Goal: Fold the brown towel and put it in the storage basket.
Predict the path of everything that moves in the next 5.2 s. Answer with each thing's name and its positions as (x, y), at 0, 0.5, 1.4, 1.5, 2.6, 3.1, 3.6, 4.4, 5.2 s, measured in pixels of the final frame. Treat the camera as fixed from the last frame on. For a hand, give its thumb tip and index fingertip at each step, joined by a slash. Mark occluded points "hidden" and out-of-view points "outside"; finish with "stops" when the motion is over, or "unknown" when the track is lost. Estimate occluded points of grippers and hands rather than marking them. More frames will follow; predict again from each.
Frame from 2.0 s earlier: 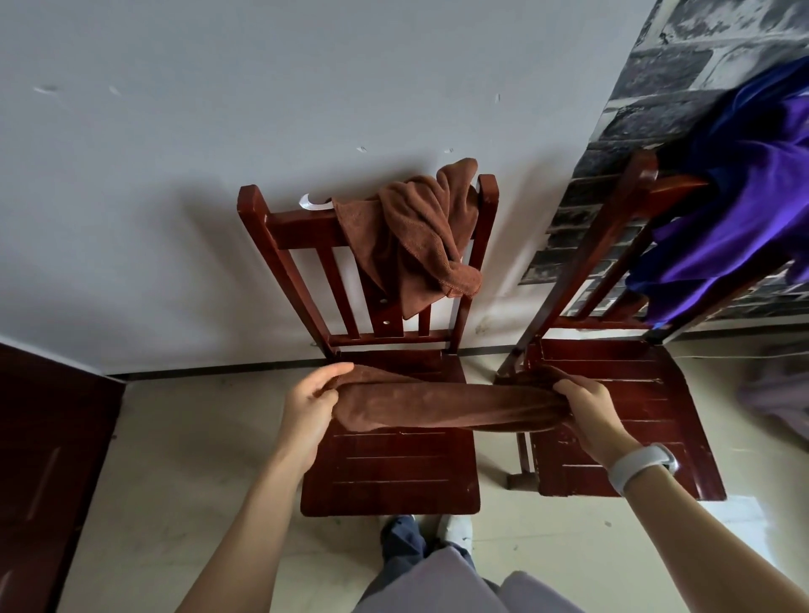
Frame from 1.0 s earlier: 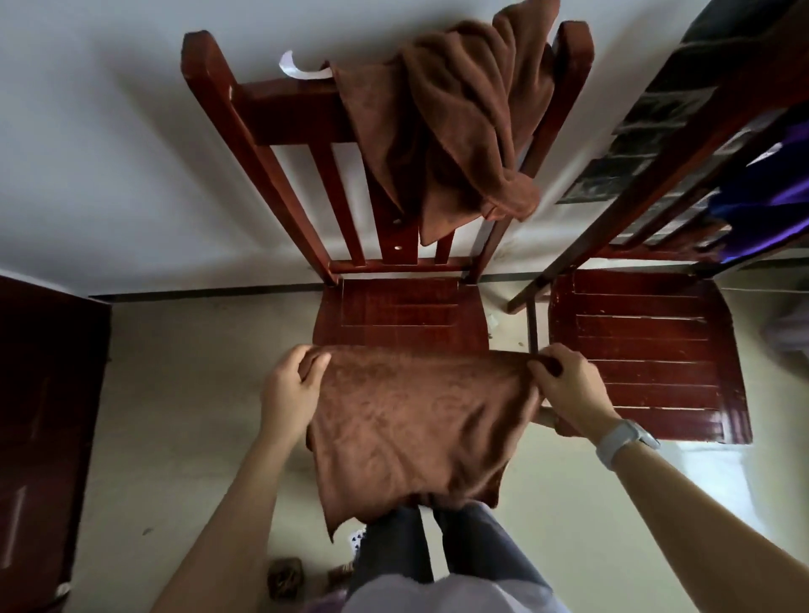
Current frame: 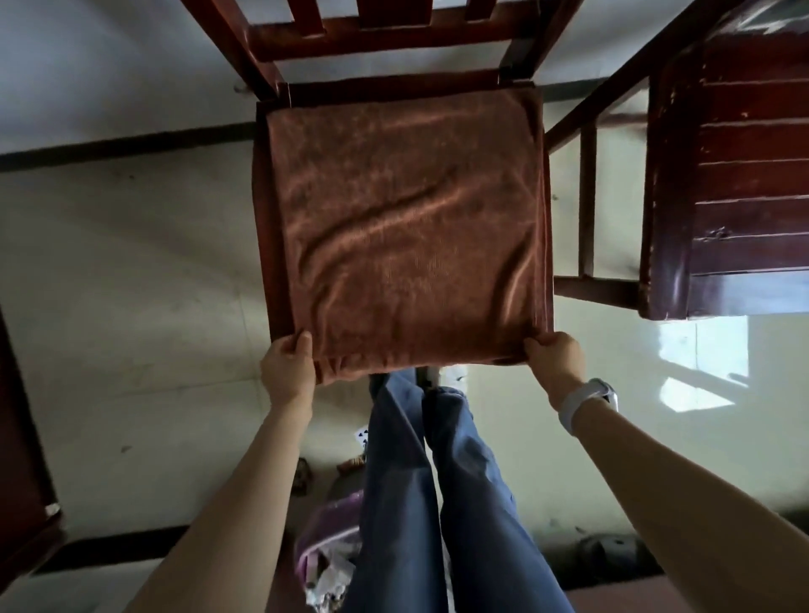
brown towel: (415, 231) (422, 248) (428, 270) (430, 274) (444, 282) (540, 300) (530, 480) (565, 512) (610, 529)
left hand: (303, 334)/(302, 338) (326, 371)/(329, 372) (292, 391)/(297, 385) (295, 398)/(299, 394) (269, 401)/(279, 395) (174, 397)/(149, 339) (180, 513)/(199, 489) (255, 568)/(265, 566) (273, 609)/(311, 605)
right hand: (528, 341)/(528, 352) (532, 369)/(531, 368) (614, 346)/(606, 359) (612, 354)/(607, 364) (658, 342)/(669, 339) outside outside outside outside

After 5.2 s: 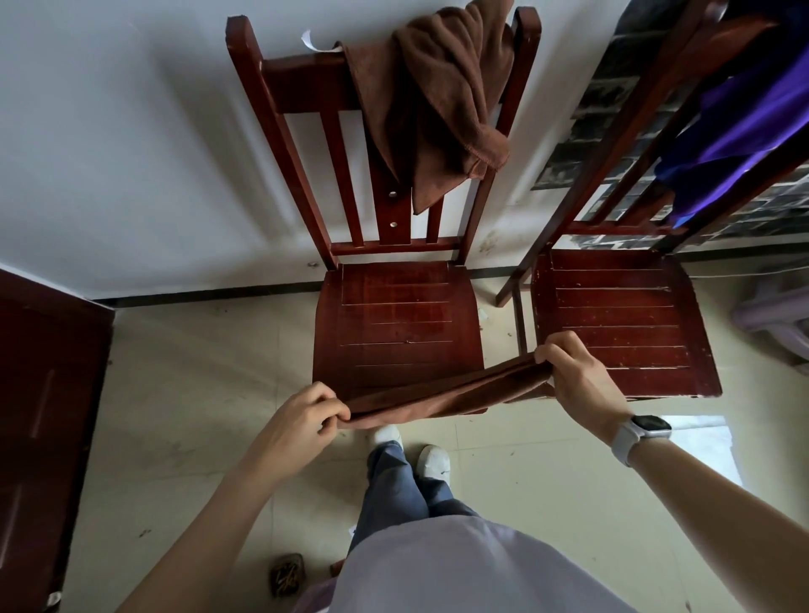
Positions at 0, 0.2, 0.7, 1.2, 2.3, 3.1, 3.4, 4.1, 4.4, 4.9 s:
brown towel: (445, 396) (435, 387) (427, 366) (433, 383) (393, 313) (395, 347) (396, 354) stops
left hand: (330, 418)/(343, 418) (317, 409)/(332, 398) (301, 374)/(311, 362) (293, 407)/(309, 393) (318, 255)/(324, 252) (322, 378)/(325, 378) (319, 393)/(326, 389) (381, 364)/(382, 343) (364, 367)/(350, 343) (375, 337)/(369, 314)
right hand: (553, 370)/(537, 360) (559, 363)/(534, 343) (571, 340)/(553, 321) (555, 371)/(547, 367) (475, 254)/(471, 254) (478, 389)/(471, 381) (479, 399)/(471, 394) (402, 360)/(397, 341) (422, 364)/(426, 342) (412, 337)/(410, 316)

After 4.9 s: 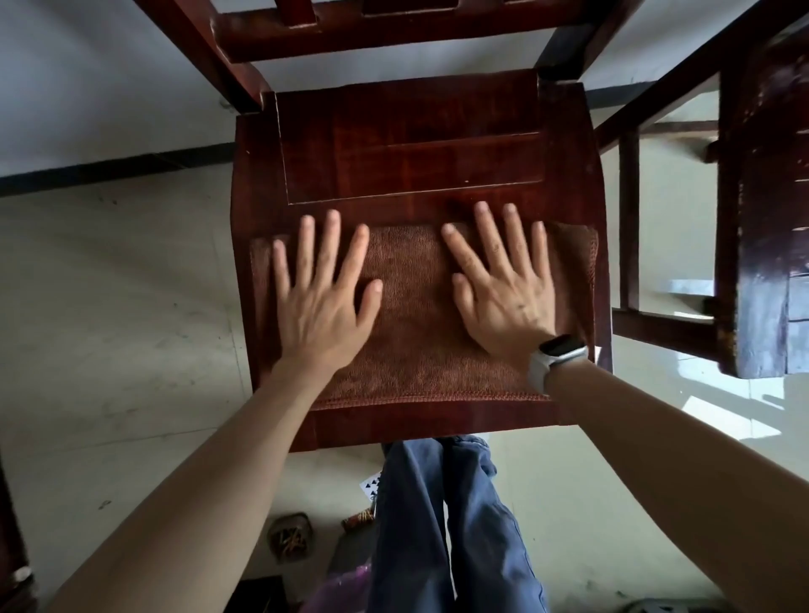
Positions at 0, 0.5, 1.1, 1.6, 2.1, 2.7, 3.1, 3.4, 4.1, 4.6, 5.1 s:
brown towel: (423, 313) (423, 313) (419, 311) (418, 313) (337, 321) (321, 333) (314, 338) (336, 319) stops
left hand: (375, 279)/(355, 224) (367, 319)/(336, 260) (379, 349)/(351, 295) (374, 351)/(353, 299) (252, 364)/(289, 357) (263, 393)/(271, 393) (263, 384)/(242, 351) (324, 355)/(289, 316) (398, 344)/(349, 288) (395, 344)/(352, 289) (380, 332)/(352, 287)
right hand: (457, 273)/(451, 223) (591, 291)/(614, 258) (594, 319)/(596, 310) (568, 319)/(565, 314) (300, 308)/(288, 306) (288, 238)/(286, 221) (305, 264)/(276, 235) (350, 330)/(326, 286) (381, 221)/(363, 236) (414, 218)/(419, 224) (427, 166)/(415, 164)

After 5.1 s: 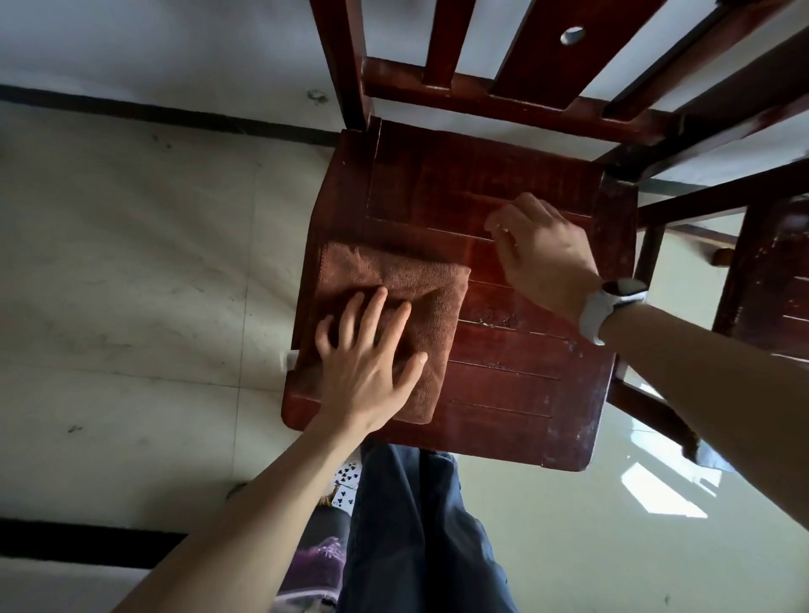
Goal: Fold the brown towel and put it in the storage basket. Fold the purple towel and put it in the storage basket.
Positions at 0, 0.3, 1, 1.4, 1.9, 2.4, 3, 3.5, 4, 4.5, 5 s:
brown towel: (382, 331) (382, 331) (412, 327) (452, 316) (545, 419) outside outside outside outside outside outside
left hand: (417, 350)/(401, 303) (381, 306)/(378, 259) (388, 269)/(373, 246) (407, 273)/(395, 268) (487, 360)/(482, 312) outside outside outside outside outside outside
right hand: (500, 226)/(488, 218) (431, 333)/(435, 281) (465, 353)/(491, 340) (507, 337)/(498, 351) (607, 423)/(595, 406) outside outside outside outside outside outside

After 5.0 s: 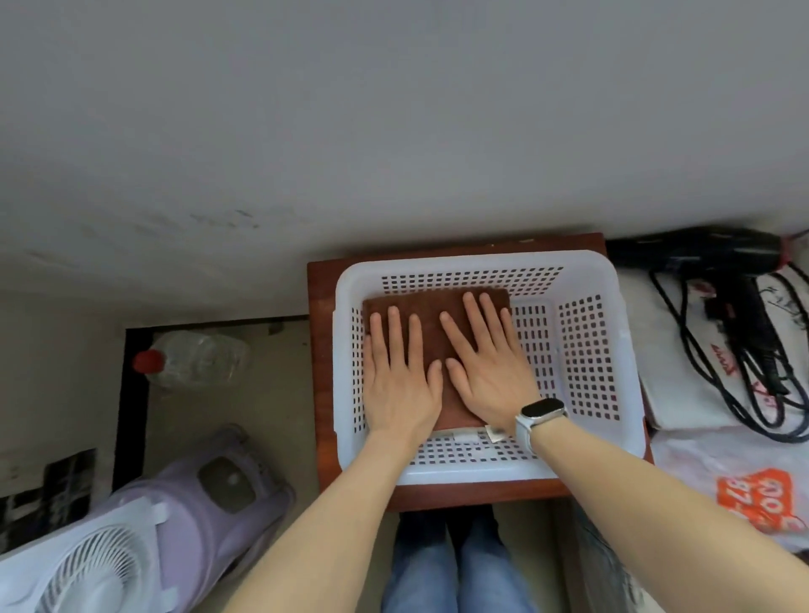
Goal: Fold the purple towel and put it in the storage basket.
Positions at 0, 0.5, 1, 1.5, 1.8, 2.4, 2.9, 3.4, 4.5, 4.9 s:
left hand: (431, 357)/(406, 314) (349, 338)/(333, 299) unknown
right hand: (448, 356)/(446, 313) (442, 318)/(425, 292) outside unknown

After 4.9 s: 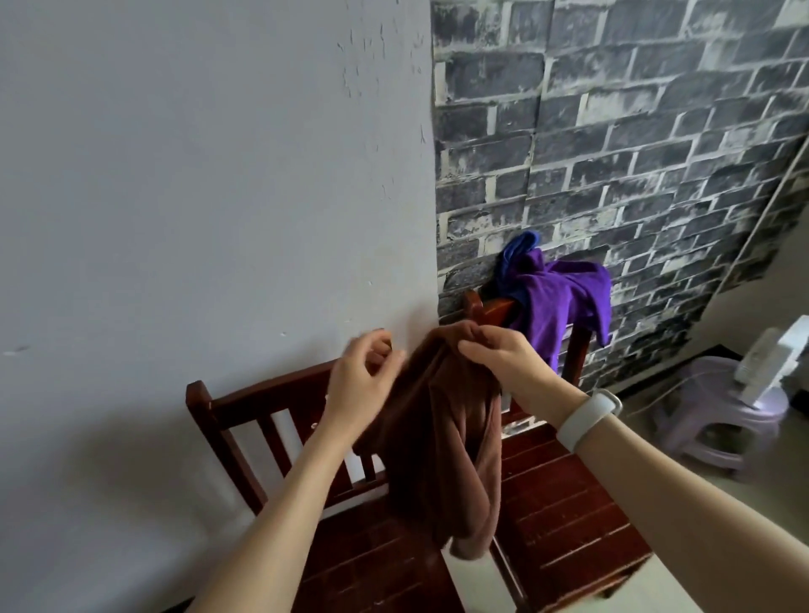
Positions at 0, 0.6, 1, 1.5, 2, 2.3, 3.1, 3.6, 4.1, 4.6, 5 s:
brown towel: (442, 430) (479, 417) (477, 437) (478, 448) (479, 456) (481, 466) (458, 514) (443, 599) outside (366, 585) (368, 593)
left hand: (400, 350)/(396, 333) (399, 357)/(407, 351) (424, 410)/(427, 394) (384, 360)/(391, 361) (388, 429)/(393, 419) (381, 412)/(384, 401) (366, 464)/(362, 463) (348, 594)/(359, 576) outside (285, 556)/(284, 548) outside
right hand: (458, 344)/(449, 342) (551, 339)/(551, 351) (582, 350)/(563, 346) (575, 378)/(557, 373) (602, 391)/(583, 384) (604, 399)/(585, 392) (585, 457)/(564, 447) (561, 567)/(546, 556) (529, 597)/(528, 598) (427, 491)/(425, 487) (430, 571)/(433, 567)

